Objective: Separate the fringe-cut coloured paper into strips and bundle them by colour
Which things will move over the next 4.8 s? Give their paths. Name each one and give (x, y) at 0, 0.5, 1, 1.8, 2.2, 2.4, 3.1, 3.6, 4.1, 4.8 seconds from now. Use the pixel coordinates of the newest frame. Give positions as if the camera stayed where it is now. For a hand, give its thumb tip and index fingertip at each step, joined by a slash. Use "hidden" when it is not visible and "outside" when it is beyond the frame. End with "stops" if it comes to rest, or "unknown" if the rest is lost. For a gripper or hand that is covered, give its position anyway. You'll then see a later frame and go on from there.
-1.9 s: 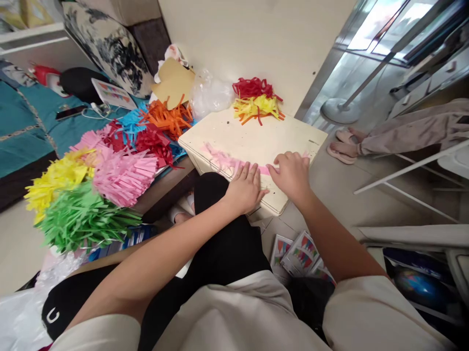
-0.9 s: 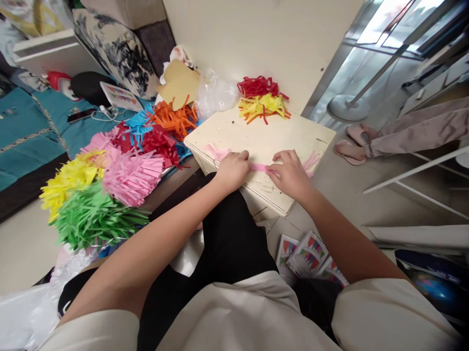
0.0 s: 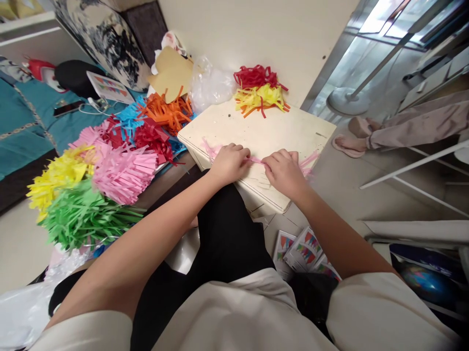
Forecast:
left hand: (247, 161)/(247, 161) (246, 168)/(245, 173) (239, 165)/(240, 171) (240, 166)/(238, 170) (240, 165)/(242, 166) (244, 167)/(248, 173) (241, 178)/(246, 175) (235, 170)/(240, 169) (246, 164)/(246, 170) (251, 164)/(249, 168)
right hand: (266, 165)/(259, 166) (267, 167)/(265, 173) (266, 166)/(271, 173) (263, 162)/(273, 174) (265, 163)/(272, 173) (267, 164)/(273, 171) (262, 177)/(259, 165) (270, 172)/(265, 172) (270, 169)/(264, 173) (261, 165)/(257, 170)

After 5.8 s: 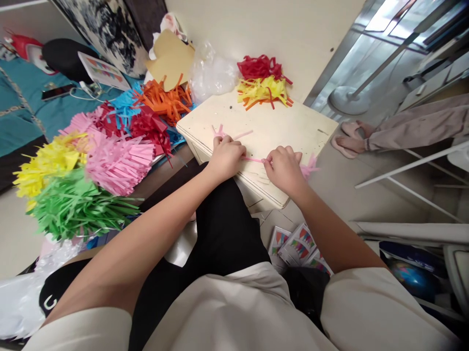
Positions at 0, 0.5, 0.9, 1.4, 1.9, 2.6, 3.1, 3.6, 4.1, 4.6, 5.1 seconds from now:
pink fringed paper strip: (254, 160) (254, 159) (255, 159) (255, 159) (249, 158) (258, 159) (263, 163) (170, 181) (74, 203) (97, 206) (106, 204)
left hand: (238, 156)/(242, 160) (237, 156)/(243, 160) (239, 157)/(245, 159) (235, 156)/(242, 160) (231, 158)/(238, 159) (252, 158)/(250, 164) (258, 167)/(257, 173) (166, 191)/(173, 184) (8, 170)/(48, 156) (42, 189)/(71, 171) (44, 182)/(76, 177)
right hand: (265, 157)/(264, 164) (267, 156)/(269, 164) (266, 155)/(270, 162) (267, 159)/(263, 158) (265, 171)/(258, 164) (262, 166)/(258, 167) (267, 169)/(266, 178) (157, 185)/(185, 176) outside/(29, 144) (50, 179)/(80, 157) (53, 179)/(83, 160)

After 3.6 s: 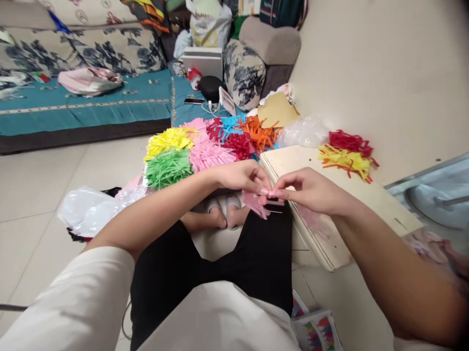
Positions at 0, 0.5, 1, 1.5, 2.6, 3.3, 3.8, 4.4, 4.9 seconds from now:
pink fringed paper strip: (270, 198) (206, 179) (209, 186) (213, 188) (210, 188) (209, 176) (208, 177) (212, 180) (208, 194)
left hand: (270, 205)/(267, 200) (203, 151)/(209, 148) (203, 165)/(207, 158) (207, 162)/(207, 163) (215, 165)/(209, 163) (215, 161)/(210, 159) (216, 165)/(211, 163) (215, 165)/(213, 162) (211, 176)/(211, 170)
right hand: (266, 197)/(275, 199) (203, 148)/(211, 140) (207, 161)/(216, 154) (205, 161)/(214, 155) (206, 158)/(216, 157) (204, 162)/(216, 152) (204, 168)/(217, 157) (205, 164)/(214, 158) (208, 165)/(214, 164)

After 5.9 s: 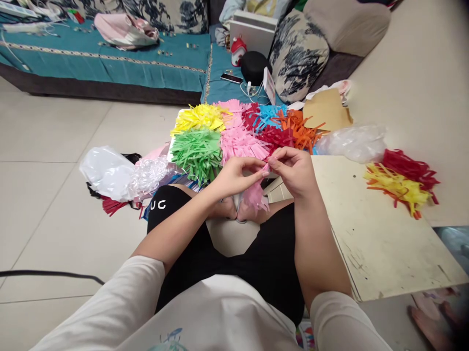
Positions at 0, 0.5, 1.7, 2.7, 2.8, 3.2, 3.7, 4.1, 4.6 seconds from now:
pink fringed paper strip: (255, 192) (254, 195) (256, 198) (256, 197) (256, 198) (246, 189) (243, 192) (242, 195) (246, 193)
thin silvery twist tie: hidden hidden hidden hidden hidden (267, 153) (260, 167) (259, 170) (265, 166)
left hand: (274, 175)/(270, 172) (278, 175)/(268, 178) (273, 182)/(263, 182) (276, 181)/(267, 187) (277, 181)/(268, 187) (271, 171)/(261, 176) (254, 173)/(254, 182) (252, 174)/(252, 181) (259, 172)/(255, 176)
right hand: (263, 161)/(273, 163) (262, 157)/(271, 163) (368, 147)/(364, 151) (382, 143)/(374, 141) unknown

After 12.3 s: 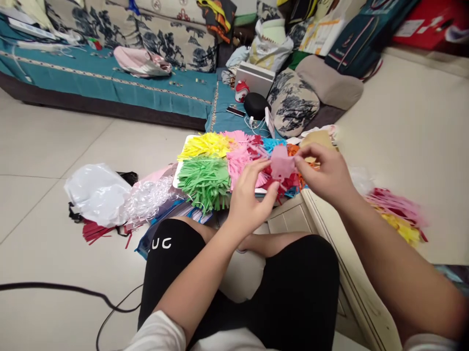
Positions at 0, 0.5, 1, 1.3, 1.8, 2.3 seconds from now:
pink fringed paper strip: (278, 163) (333, 246) (362, 257) (372, 273) (386, 274) (363, 262)
left hand: (279, 184)/(276, 167) (339, 237)/(338, 229) (333, 235)/(346, 237) (373, 246)/(370, 253) (380, 278)/(361, 261) (336, 235)/(339, 228)
right hand: (291, 156)/(296, 161) (342, 234)/(345, 239) (395, 254)/(396, 258) (376, 260)/(372, 243) (394, 278)/(398, 291) (373, 291)/(390, 306)

